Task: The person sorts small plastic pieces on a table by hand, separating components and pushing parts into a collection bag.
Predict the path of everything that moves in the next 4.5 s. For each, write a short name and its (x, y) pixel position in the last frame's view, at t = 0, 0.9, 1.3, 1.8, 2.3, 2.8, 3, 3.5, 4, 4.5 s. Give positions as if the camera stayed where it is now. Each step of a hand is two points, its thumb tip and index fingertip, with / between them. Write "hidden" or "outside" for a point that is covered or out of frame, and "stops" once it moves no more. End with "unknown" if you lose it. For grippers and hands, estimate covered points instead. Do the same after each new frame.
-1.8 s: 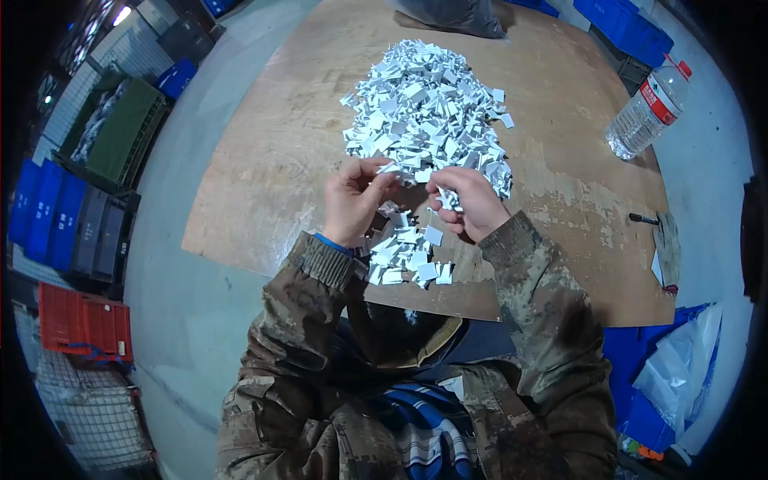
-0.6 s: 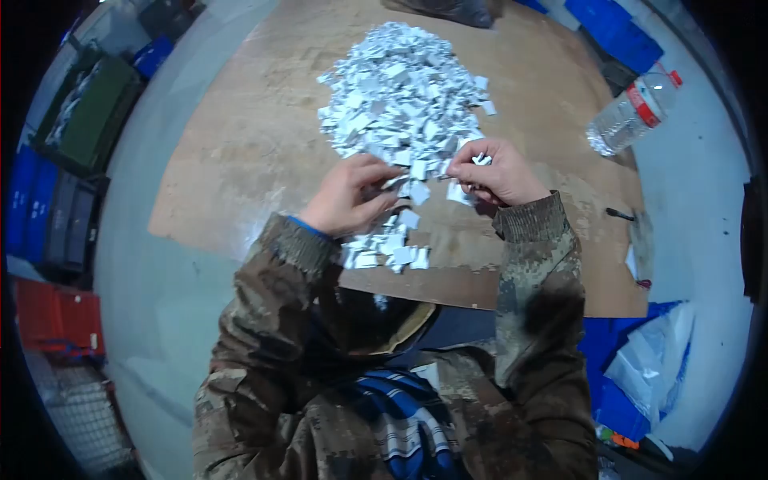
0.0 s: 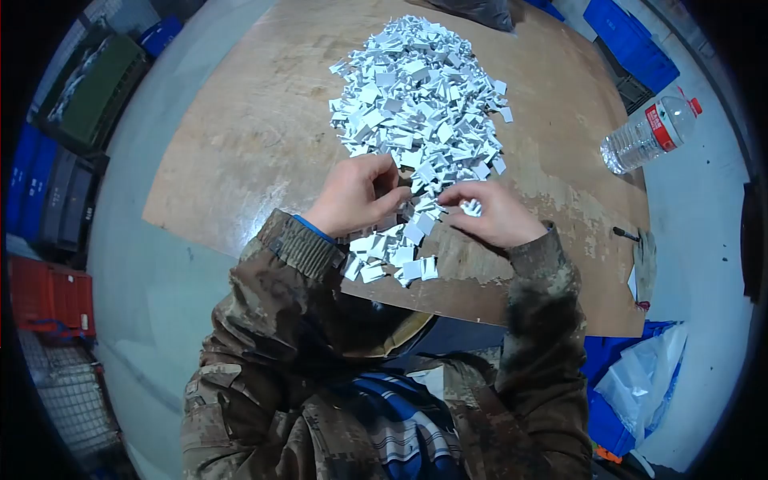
first handful of white plastic bits: (470, 208) (445, 185) (438, 184) (487, 166) (505, 184) (469, 178) (480, 193) (443, 201) (443, 193) (500, 171)
left hand: (395, 203)/(396, 187) (409, 198)/(413, 185) (406, 193)/(409, 185) (406, 197)/(400, 185) (406, 216)/(413, 201) (405, 200)/(405, 186) (403, 196)/(405, 177) (403, 199)/(403, 182) (385, 188)/(415, 172) (406, 206)/(419, 185)
right hand: (453, 217)/(446, 207) (431, 194)/(431, 191) (419, 181)/(420, 181) (479, 144)/(471, 146) (486, 189)/(487, 176) (453, 187)/(450, 186) (464, 179)/(456, 176) (430, 201)/(422, 187) (443, 191)/(440, 180) (502, 153)/(497, 154)

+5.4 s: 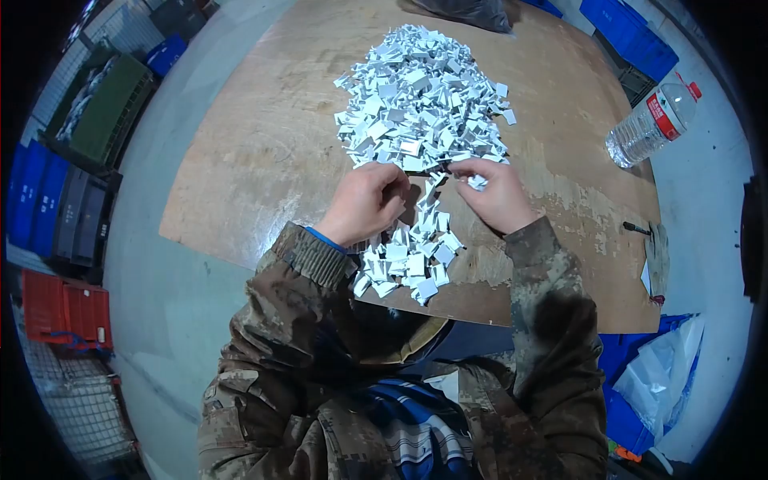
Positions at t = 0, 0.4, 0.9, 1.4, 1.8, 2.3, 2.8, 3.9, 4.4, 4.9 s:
small pile of white plastic clips: (408, 254) (408, 254) (408, 254) (408, 254) (408, 254) (408, 254) (411, 252) (407, 243) (415, 238) (388, 282)
first handful of white plastic bits: (476, 182) (451, 189) (459, 189) (454, 203) (533, 237) (586, 360) hidden hidden hidden hidden
left hand: (398, 200)/(405, 185) (408, 205)/(415, 196) (412, 203)/(417, 194) (408, 193)/(407, 195) (403, 182)/(402, 190) (398, 179)/(402, 181) (381, 260)/(386, 194) (361, 232)/(365, 203) (376, 248)/(378, 211) (363, 296)/(362, 254)
right hand: (462, 182)/(459, 174) (454, 198)/(452, 183) (458, 195)/(463, 184) (442, 205)/(446, 201) (520, 240)/(526, 230) (606, 351)/(616, 345) (455, 301)/(461, 225) (459, 226)/(442, 192) (474, 254)/(462, 215) (424, 289)/(405, 246)

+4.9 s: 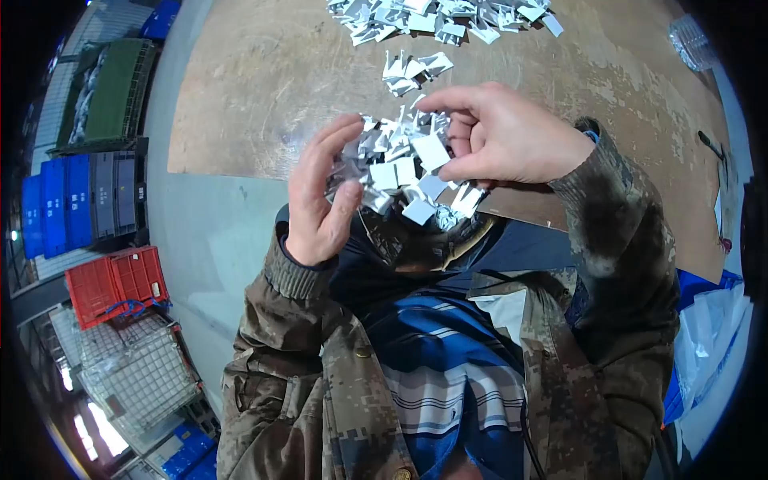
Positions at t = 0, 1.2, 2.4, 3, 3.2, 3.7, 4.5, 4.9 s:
large heap of white plastic pieces: (438, 16) (438, 16) outside outside outside outside outside outside
small pile of white plastic clips: (406, 166) (412, 133) hidden hidden hidden hidden hidden hidden
left hand: (365, 184)/(364, 130) (431, 160)/(406, 75) outside outside outside (367, 46)/outside (375, 137)/(346, 77) (387, 115)/(374, 81)
right hand: (455, 172)/(425, 116) (442, 97)/(424, 88) (515, 6)/outside (490, 30)/outside (501, 28)/outside (486, 29)/outside (447, 106)/(408, 63) (457, 63)/(440, 40)

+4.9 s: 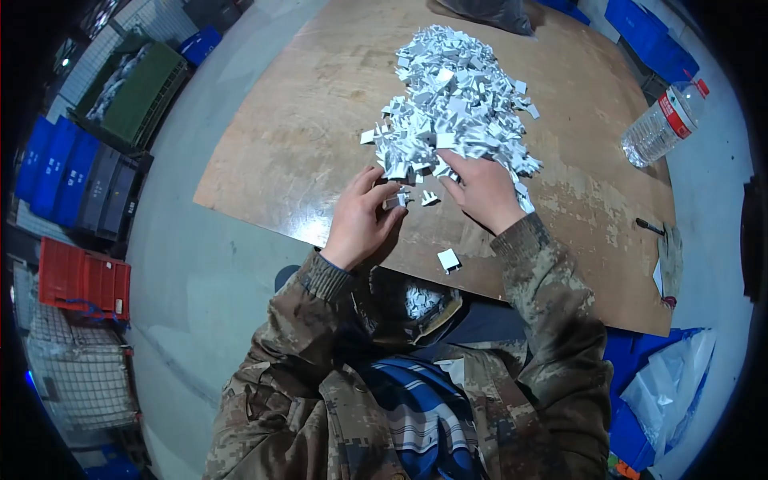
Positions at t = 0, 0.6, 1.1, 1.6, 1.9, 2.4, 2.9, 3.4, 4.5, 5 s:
second handful of white plastic bits: hidden (472, 228) (476, 181) (460, 192) (437, 204) (477, 187) (461, 183) (450, 179) (470, 176) (438, 201)
loose cluster of white plastic clips: hidden hidden hidden (423, 212) (419, 231) (428, 213) (415, 218) stops
left hand: (398, 213)/(394, 187) (409, 214)/(404, 188) (414, 222)/(414, 194) (408, 210)/(408, 186) (411, 209)/(411, 183) (427, 227)/(423, 180) (395, 205)/(413, 178) (411, 169)/(411, 158) (415, 169)/(409, 173) (389, 140)/(382, 157)
right hand: (450, 183)/(442, 165) (474, 226)/(455, 217) (473, 183)/(462, 156) (449, 203)/(444, 178) (421, 205)/(420, 184) (461, 168)/(460, 173) (444, 182)/(454, 178) (438, 179)/(447, 175) (455, 155)/(451, 170) (428, 202)/(431, 197)

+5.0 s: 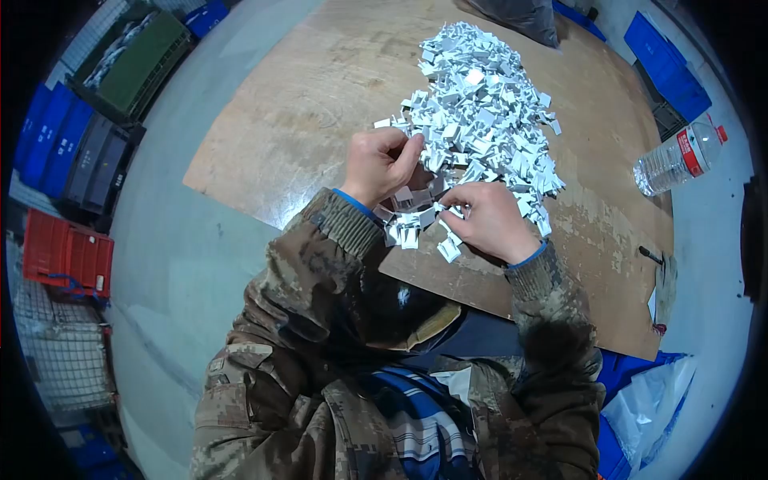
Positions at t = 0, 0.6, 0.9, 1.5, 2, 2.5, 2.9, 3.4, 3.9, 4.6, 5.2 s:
second handful of white plastic bits: (457, 211) (495, 184) (480, 192) (462, 185) (504, 188) (492, 182) (482, 180) (480, 207) (472, 194) (474, 186) (477, 180)
left hand: (414, 140)/(404, 157) (433, 186)/(429, 183) (433, 187)/(432, 182) (431, 182)/(434, 166) (427, 176)/(429, 159) (431, 179)/(442, 166) (439, 176)/(444, 170) (422, 191)/(423, 180) (420, 171)/(424, 159) (435, 168)/(434, 156) (440, 173)/(446, 162)
right hand: (447, 211)/(450, 206) (479, 188)/(472, 185) (466, 194)/(460, 187) (457, 188)/(457, 176) (504, 157)/(499, 161) (470, 173)/(467, 177) (460, 173)/(461, 178) (467, 177)/(472, 185) (467, 196)/(461, 182) (467, 184)/(464, 167) (466, 175)/(464, 168)

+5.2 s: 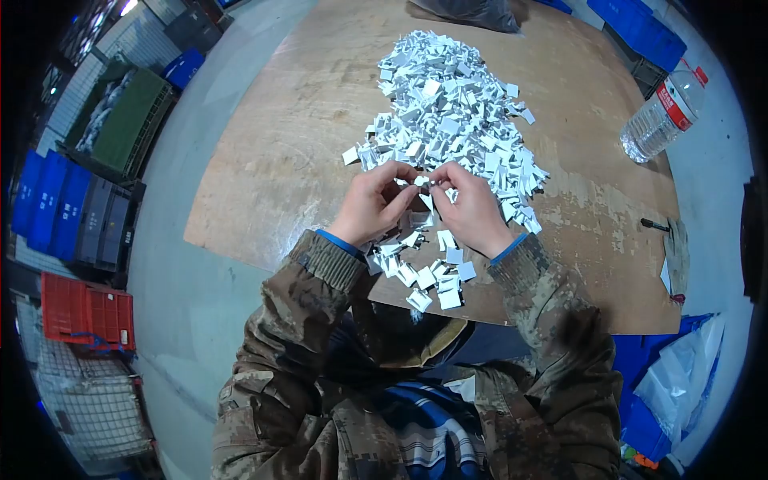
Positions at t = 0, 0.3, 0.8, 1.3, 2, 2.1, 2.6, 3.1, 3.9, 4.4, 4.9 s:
second handful of white plastic bits: (449, 193) (449, 192) (450, 195) (472, 186) (450, 198) (457, 188) (441, 202) (465, 193) (446, 197) (448, 209) (459, 202)
left hand: (410, 193)/(414, 181) (412, 197)/(420, 182) (412, 200)/(419, 189) (397, 186)/(398, 180) (373, 178)/(364, 165) (395, 187)/(391, 170) (400, 181)/(402, 162) (386, 189)/(385, 184) (398, 185)/(396, 176) (408, 183)/(412, 170) (417, 201)/(436, 183)
right hand: (436, 190)/(434, 184) (432, 194)/(428, 185) (428, 190)/(422, 173) (465, 162)/(452, 160) (441, 200)/(439, 191) (438, 196)/(432, 191) (435, 201)/(435, 193) (449, 188)/(440, 181) (438, 188)/(431, 183) (427, 194)/(424, 204) (447, 172)/(438, 174)

